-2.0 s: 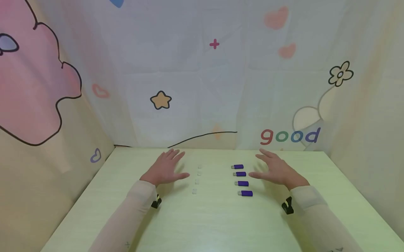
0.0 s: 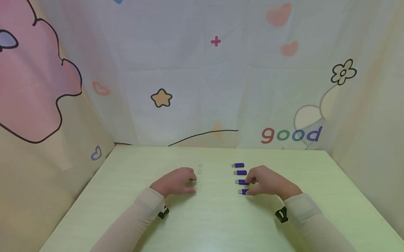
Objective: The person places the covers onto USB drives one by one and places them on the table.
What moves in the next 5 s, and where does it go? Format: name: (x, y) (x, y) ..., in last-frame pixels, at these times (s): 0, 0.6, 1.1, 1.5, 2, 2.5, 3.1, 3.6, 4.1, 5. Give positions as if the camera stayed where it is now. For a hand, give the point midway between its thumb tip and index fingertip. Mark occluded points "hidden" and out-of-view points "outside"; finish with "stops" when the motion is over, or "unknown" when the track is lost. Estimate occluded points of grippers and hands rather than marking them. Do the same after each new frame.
purple USB drive: (246, 192) (246, 192) (245, 192) (245, 192) (246, 192) (245, 192) (244, 192) (243, 191) (241, 187) (234, 183)
clear USB cap: (194, 190) (194, 190) (194, 190) hidden hidden hidden hidden (195, 188) (201, 186) (209, 182)
left hand: (197, 184) (197, 187) (196, 187) (195, 186) (193, 185) (193, 185) (194, 185) (196, 185) (202, 186) (210, 180)
right hand: (244, 186) (243, 190) (242, 191) (243, 191) (243, 191) (243, 191) (241, 191) (241, 189) (238, 187) (231, 182)

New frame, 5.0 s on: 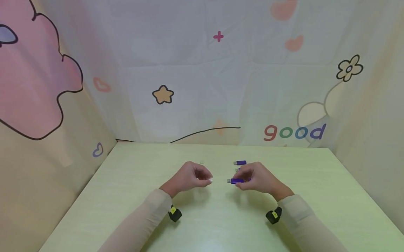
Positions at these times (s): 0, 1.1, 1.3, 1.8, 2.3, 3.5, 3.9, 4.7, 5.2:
purple USB drive: (236, 181) (231, 180) (231, 180) (229, 180) (229, 179) (228, 179) (227, 179) (226, 179) (223, 179)
clear USB cap: (211, 180) (217, 179) stops
left hand: (212, 178) (217, 178) stops
right hand: (233, 180) (228, 179) (228, 179) (227, 179) (227, 179) (225, 178) (225, 178) (224, 179) (221, 179)

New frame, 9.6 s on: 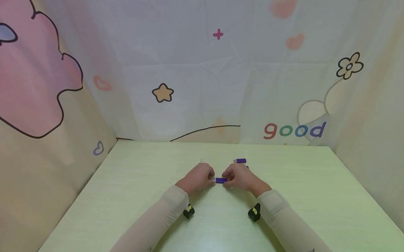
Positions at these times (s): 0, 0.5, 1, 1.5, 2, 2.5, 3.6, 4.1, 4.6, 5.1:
left hand: (215, 177) (211, 172) (204, 168) (201, 169) (197, 172) (198, 171) (198, 171) (198, 172) (199, 172) (203, 170)
right hand: (222, 178) (228, 172) (235, 171) (239, 174) (239, 176) (240, 176) (239, 177) (239, 177) (239, 177) (236, 174)

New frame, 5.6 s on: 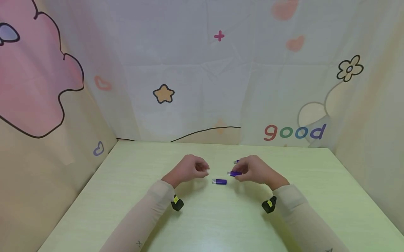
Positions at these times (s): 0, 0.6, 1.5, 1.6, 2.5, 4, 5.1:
purple USB drive: (235, 174) (232, 173) (229, 173) (228, 173) (228, 173) (225, 173) (222, 172)
clear USB cap: (208, 171) (213, 172) (217, 173) (217, 173) (218, 172) (218, 173) (215, 172)
left hand: (209, 170) (215, 170) stops
right hand: (233, 174) (229, 173) (226, 173) (226, 173) (226, 173) (223, 172) (219, 171)

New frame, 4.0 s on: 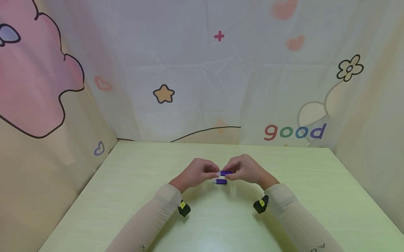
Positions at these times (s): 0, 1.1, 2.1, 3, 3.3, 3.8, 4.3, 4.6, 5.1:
left hand: (220, 172) (218, 170) (216, 172) (215, 172) (216, 172) (215, 172) (214, 168) (211, 164) (207, 165)
right hand: (223, 172) (220, 171) (223, 173) (223, 174) (223, 174) (223, 173) (225, 170) (228, 167) (234, 167)

